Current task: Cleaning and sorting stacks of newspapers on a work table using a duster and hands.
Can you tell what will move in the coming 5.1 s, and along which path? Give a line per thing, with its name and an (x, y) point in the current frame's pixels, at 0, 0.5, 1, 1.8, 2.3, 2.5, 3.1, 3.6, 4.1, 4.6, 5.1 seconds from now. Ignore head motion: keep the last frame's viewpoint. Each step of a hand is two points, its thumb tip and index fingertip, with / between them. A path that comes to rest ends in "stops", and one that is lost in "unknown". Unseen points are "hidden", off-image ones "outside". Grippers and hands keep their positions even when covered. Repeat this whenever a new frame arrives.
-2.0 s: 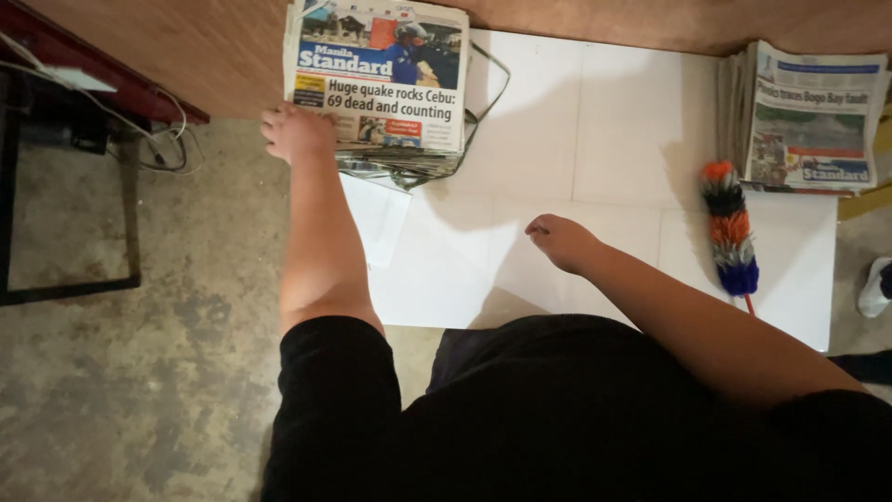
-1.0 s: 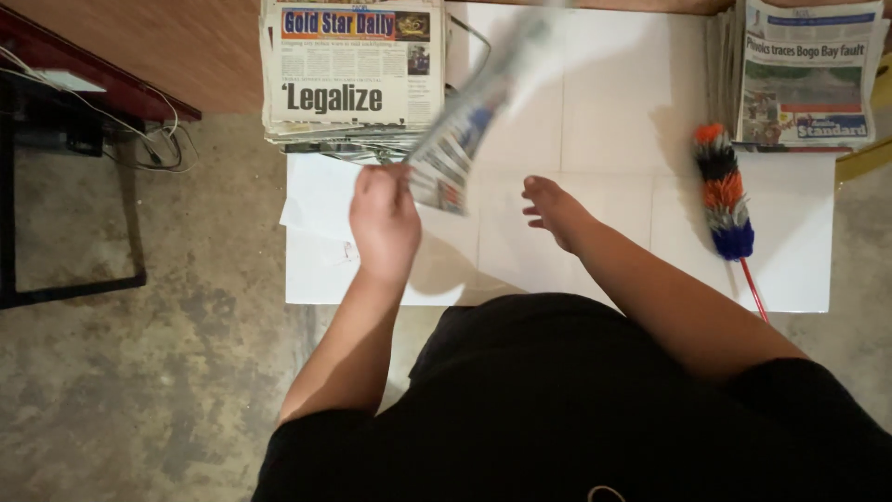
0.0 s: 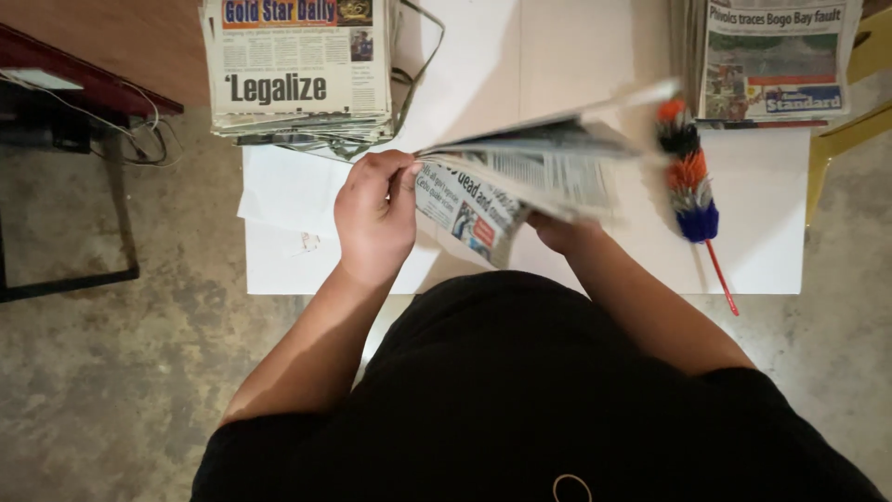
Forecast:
Manila Standard newspaper, 'Huge quake rocks Cebu': (509, 181) (551, 135) (572, 129) (584, 168) (504, 108) (451, 79) (325, 23) (346, 13) (475, 95) (550, 132) (580, 147)
Manila Standard newspaper, 'PBBM sets P375-m': hidden hidden hidden (550, 95) hidden hidden hidden (308, 37) stops
left hand: (417, 167)/(408, 163) (479, 184)/(449, 169) (450, 169)/(447, 152) (494, 211)/(498, 206) (398, 122)/(394, 113) (352, 117)/(344, 103) (261, 65)/(255, 64) (322, 76)/(312, 68) (396, 137)/(391, 129) (448, 124)/(460, 136) (489, 84)/(499, 101)
right hand: (541, 173)/(525, 159) (586, 172)/(579, 150) (621, 166)/(620, 137) (638, 151)/(617, 126) (580, 151)/(576, 134) (544, 109)/(540, 96) (433, 69)/(438, 61) (467, 102)/(467, 111) (563, 131)/(535, 127) (605, 175)/(596, 165) (631, 185)/(619, 164)

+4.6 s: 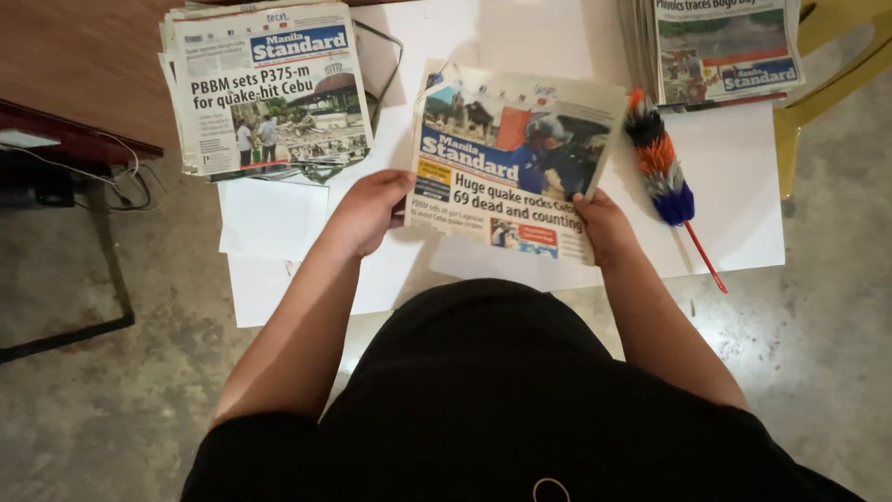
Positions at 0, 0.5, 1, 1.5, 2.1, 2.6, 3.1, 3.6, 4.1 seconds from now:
Manila Standard newspaper, 'Huge quake rocks Cebu': (513, 165) (549, 180) (540, 194) (563, 186) (579, 178) (587, 162) (570, 146) (519, 169) (519, 171)
left hand: (410, 174)/(425, 181) (442, 135)/(457, 147) (451, 135)/(436, 101) (461, 147)/(464, 137) (537, 237)/(537, 233) (505, 99)/(488, 117) (443, 27)/(437, 27) (490, 201)/(498, 179) (499, 239)/(492, 192)
right hand: (574, 196)/(565, 187) (599, 205)/(585, 186) (598, 207)/(586, 187) (607, 201)/(599, 179) (620, 196)/(610, 184) (645, 196)/(629, 170) (670, 162)/(655, 165) (559, 190)/(561, 160) (505, 226)/(504, 189)

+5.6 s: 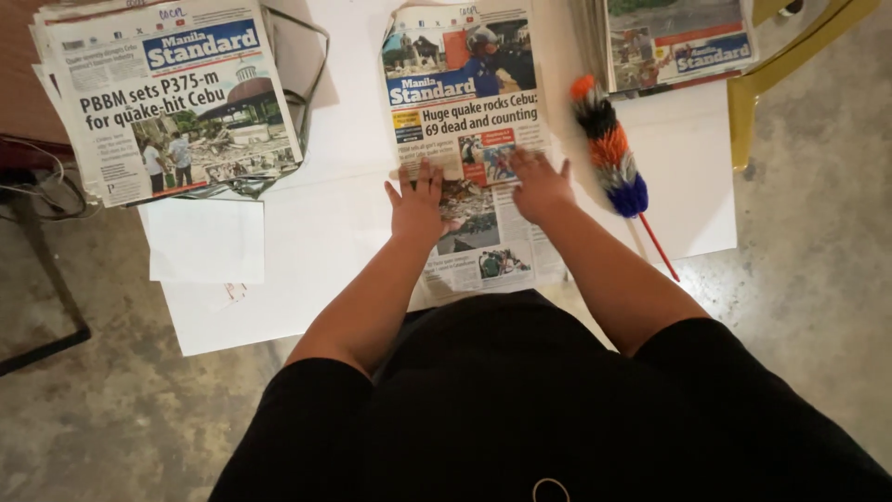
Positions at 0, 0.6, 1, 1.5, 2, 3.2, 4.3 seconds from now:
multicolored duster with red handle: (609, 148) (609, 148) (609, 148) (600, 169) (602, 167) (635, 140) (513, 52)
left hand: (460, 227)/(436, 169) (456, 224)/(434, 165) (488, 271)/(503, 251) (488, 290)/(495, 269) (495, 285)/(506, 262) (459, 238)/(458, 231) (475, 314)/(469, 278)
right hand: (517, 190)/(512, 152) (585, 221)/(585, 176) (622, 252)/(632, 241) (625, 248)/(628, 245) (628, 241)/(631, 247) (645, 234)/(647, 232) (580, 156)/(579, 122)

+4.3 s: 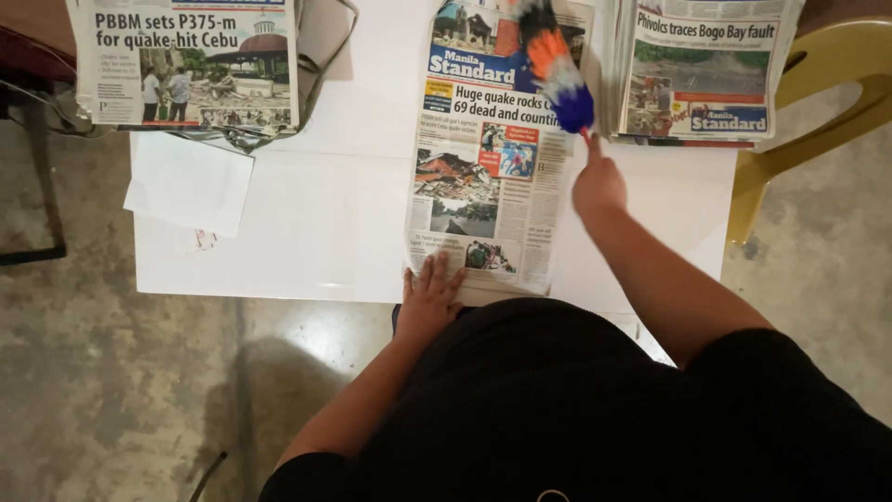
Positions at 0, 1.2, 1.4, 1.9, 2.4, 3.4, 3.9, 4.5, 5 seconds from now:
Manila Standard newspaper, 'Huge quake rocks Cebu': (495, 139) (495, 139) (495, 139) (495, 139) (495, 139) (494, 137) (487, 137) (426, 158) (413, 155)
multicolored duster with red handle: (549, 56) (575, 65) (505, 108) (626, 217) (637, 219) (637, 210) (610, 207) (460, 137) (486, 147)
left hand: (461, 305)/(463, 268) (456, 300)/(460, 265) (459, 298)/(456, 266) (464, 286)/(459, 269) (484, 275)/(473, 256) (480, 265)/(470, 253) (398, 228)/(400, 227) (370, 237)/(383, 215) (322, 248)/(341, 228)
right hand: (593, 170)/(597, 138) (602, 200)/(597, 150) (597, 222)/(586, 178) (663, 330)/(658, 288) (655, 332)/(660, 293) (651, 324)/(652, 287) (650, 318)/(648, 282) (534, 250)/(521, 208) (554, 260)/(537, 212)

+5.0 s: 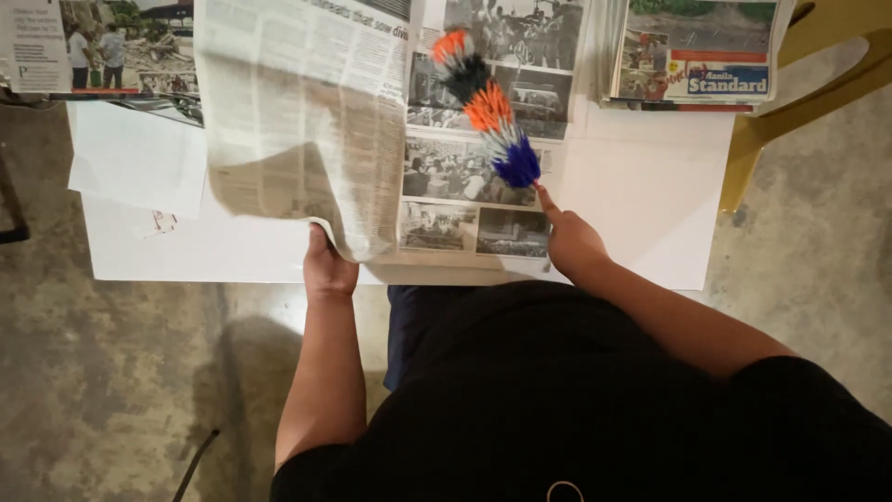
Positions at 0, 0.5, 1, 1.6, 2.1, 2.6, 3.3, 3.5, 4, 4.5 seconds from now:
Manila Standard newspaper, 'Huge quake rocks Cebu': (407, 119) (424, 120) (438, 95) (441, 104) (440, 101) (441, 96) (445, 111) stops
multicolored duster with red handle: (488, 109) (508, 108) (494, 70) (514, 29) (532, 47) (531, 55) (533, 49) (480, 53) (422, 73) (381, 146)
left hand: (311, 221)/(330, 199) (340, 250)/(340, 246) (412, 258)/(432, 227) (412, 250)/(431, 222) (404, 171)/(418, 137) (373, 108)/(350, 60) (358, 161)/(333, 117) (379, 246)/(379, 204) (364, 285)/(353, 237) (363, 282)/(351, 239)
right hand: (558, 233)/(541, 181) (577, 236)/(557, 184) (546, 206)/(538, 157) (540, 162)/(540, 107) (548, 188)/(549, 131) (552, 197)/(553, 139) (554, 193)/(553, 140) (539, 202)/(532, 153) (550, 143)/(531, 116) (526, 152)/(501, 138)

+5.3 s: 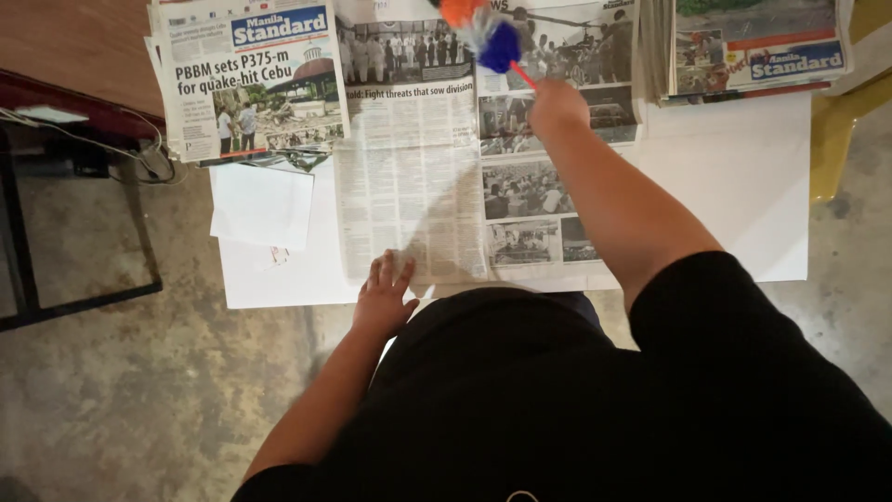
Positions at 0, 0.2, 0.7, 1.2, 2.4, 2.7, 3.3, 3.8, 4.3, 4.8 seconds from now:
multicolored duster with red handle: (464, 11) (403, 75) (535, 88) (788, 203) (573, 130) (527, 162) (700, 121) (701, 117) (709, 116) (686, 67)
left hand: (417, 302)/(410, 258) (417, 303)/(409, 258) (414, 304)/(411, 260) (434, 275)/(438, 243) (573, 220)/(567, 215) (575, 203)/(568, 200) (558, 207)/(550, 206) (549, 218)/(541, 216) (552, 205)/(529, 203) (420, 203)/(407, 206)
right hand: (541, 104)/(533, 91) (524, 162)/(511, 153) (591, 219)/(593, 222) (745, 320)/(744, 322) (590, 249)/(598, 255) (572, 249)/(580, 252) (634, 224)/(619, 226) (629, 220)/(631, 217) (632, 213)/(615, 223) (631, 210)/(628, 214)

